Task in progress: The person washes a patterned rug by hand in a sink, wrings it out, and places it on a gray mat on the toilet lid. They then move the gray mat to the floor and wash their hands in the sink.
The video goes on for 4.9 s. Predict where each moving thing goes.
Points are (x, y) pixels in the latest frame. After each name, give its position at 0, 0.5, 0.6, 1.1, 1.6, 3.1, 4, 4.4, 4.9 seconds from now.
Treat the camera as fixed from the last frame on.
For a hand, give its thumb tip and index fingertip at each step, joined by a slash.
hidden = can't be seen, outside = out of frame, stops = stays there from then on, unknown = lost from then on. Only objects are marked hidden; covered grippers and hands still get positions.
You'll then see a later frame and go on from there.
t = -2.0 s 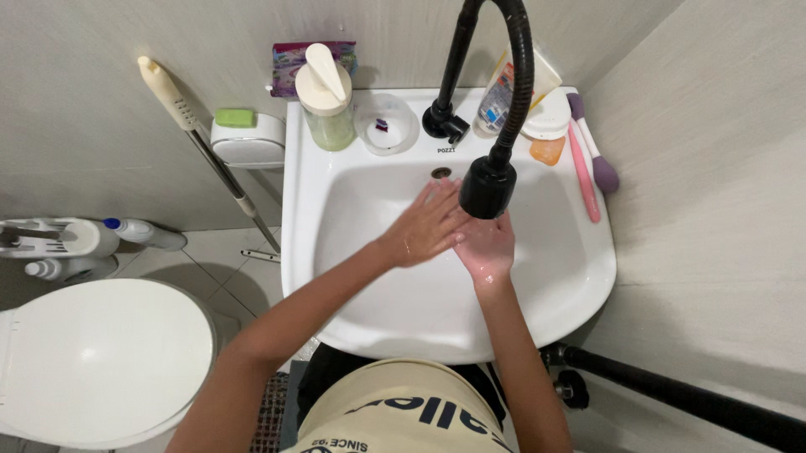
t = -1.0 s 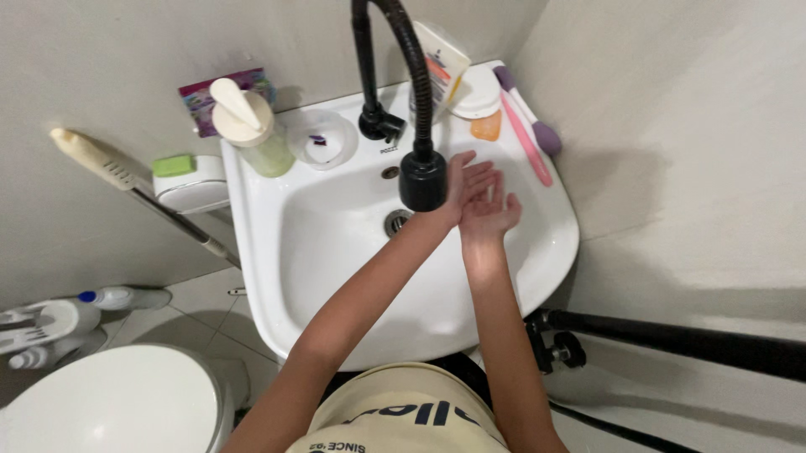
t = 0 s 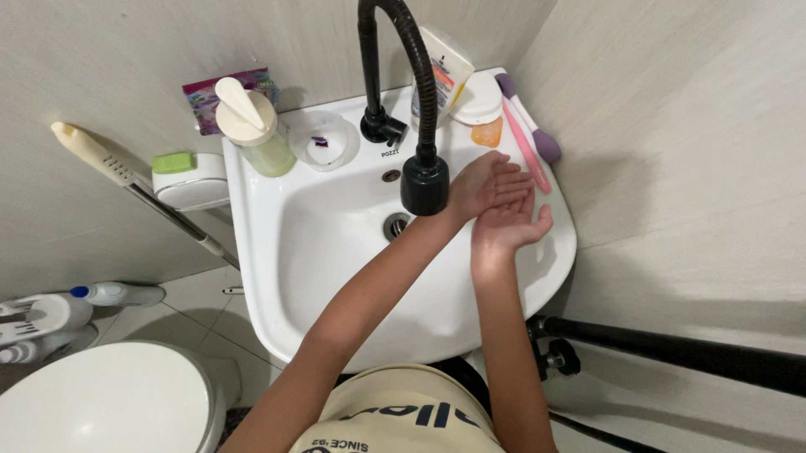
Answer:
left hand: (499, 159)/(514, 169) (404, 212)/(421, 192) (426, 207)/(412, 187) (473, 256)/(484, 221) (416, 189)/(435, 191) (458, 232)/(468, 199) (436, 241)/(438, 241) (427, 232)/(432, 236) (430, 235)/(428, 234)
right hand: (540, 209)/(519, 178) (440, 193)/(417, 190) (438, 190)/(407, 185) (474, 205)/(419, 183) (464, 195)/(439, 178) (465, 185)/(438, 171) (425, 201)/(422, 180) (425, 207)/(406, 202) (417, 175)/(385, 189)

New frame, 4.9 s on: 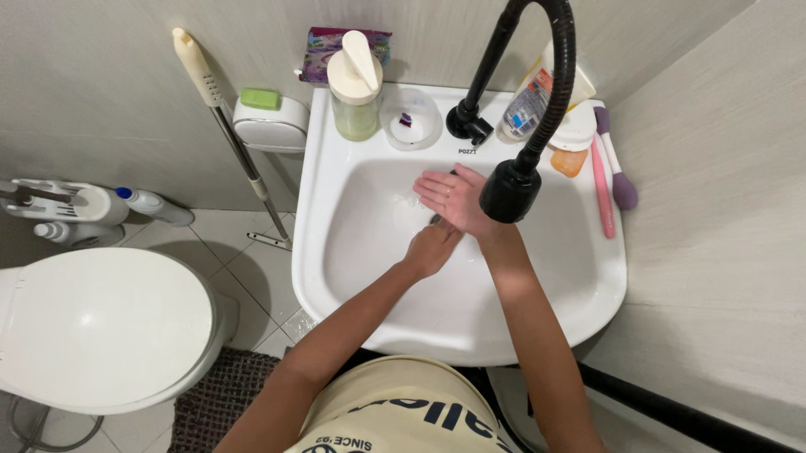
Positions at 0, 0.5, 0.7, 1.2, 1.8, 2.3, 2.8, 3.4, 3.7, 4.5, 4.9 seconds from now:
yellow and blue face wash tube: (542, 96) (542, 96) (542, 96) (542, 96) (548, 35) (532, 41) (547, 45) (531, 50) (525, 49) (516, 49) (530, 47)
white lidded jar: (573, 127) (573, 127) (573, 127) (573, 127) (573, 127) (569, 85) (589, 72) (637, 58) (684, 42) stops
orange soap bar: (568, 161) (568, 161) (568, 161) (568, 161) (568, 161) hidden hidden hidden (563, 130) (565, 125) (564, 137)
left hand: (460, 230)/(457, 228) (459, 226)/(462, 232) (464, 214)/(474, 221) (476, 184)/(479, 160) (497, 83)/(488, 62) (474, 84)/(464, 54) (487, 112)/(469, 76) (490, 115)/(474, 77) (484, 102)/(470, 74) (482, 101)/(469, 74) (497, 86)/(487, 89)
right hand: (456, 167)/(420, 178) (477, 198)/(469, 197) (497, 180)/(499, 174) (483, 144)/(501, 125) (492, 137)/(501, 124) (513, 136)/(533, 93) (505, 119)/(542, 94) (499, 139)/(551, 103) (525, 157)/(560, 113) (528, 144)/(552, 105) (526, 151)/(551, 116)

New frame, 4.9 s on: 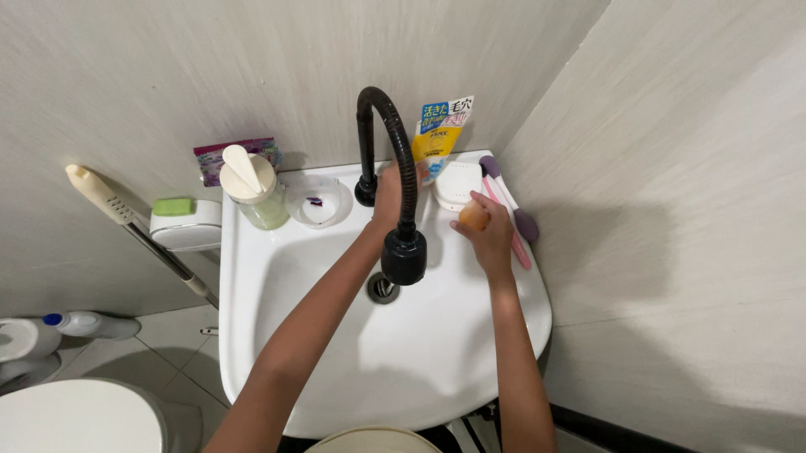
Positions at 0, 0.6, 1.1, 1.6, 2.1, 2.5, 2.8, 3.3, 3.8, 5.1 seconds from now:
yellow and blue face wash tube: (440, 137) (426, 147) (429, 144) (420, 147) (412, 144) (408, 157) stops
orange soap bar: (474, 216) (463, 214) (449, 204) (436, 193) (434, 190) (437, 187) (434, 188) (433, 194) (435, 212) (435, 212)
left hand: (421, 166)/(413, 168) (409, 179)/(394, 147) (417, 179)/(401, 139) (409, 182)/(388, 147) (407, 203)/(392, 180) (409, 210)/(394, 183) (412, 220)/(399, 190) (403, 245)/(387, 220) (402, 280)/(397, 280) (391, 279)/(399, 291)
right hand: (451, 225)/(473, 193) (442, 219)/(473, 191) (428, 206)/(435, 189) (443, 205)/(440, 200) (436, 208)/(438, 198) (438, 206)/(440, 198) (438, 207)/(437, 193) (433, 215)/(434, 201) (400, 263)/(385, 261) (414, 268)/(405, 256)

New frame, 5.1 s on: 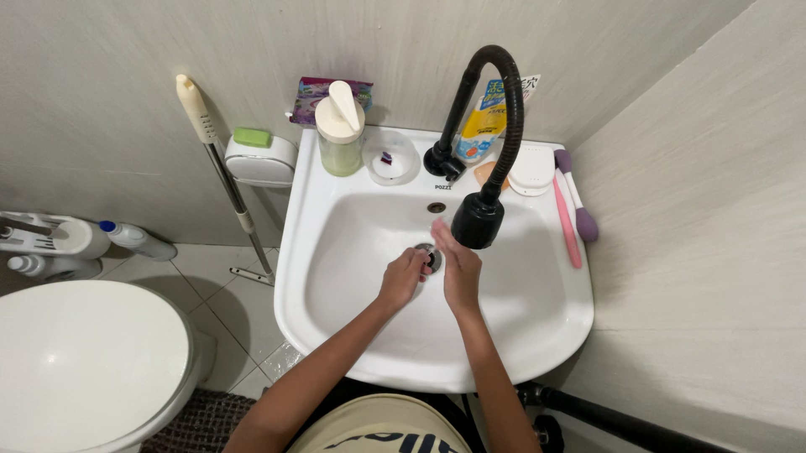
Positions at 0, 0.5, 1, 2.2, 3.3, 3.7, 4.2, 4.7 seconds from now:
left hand: (420, 250)/(426, 262) (422, 253)/(429, 265) (432, 257)/(434, 267) outside outside outside outside outside
right hand: (447, 238)/(437, 227) (444, 245)/(439, 223) (443, 244)/(438, 230) outside/(217, 433) outside outside outside outside

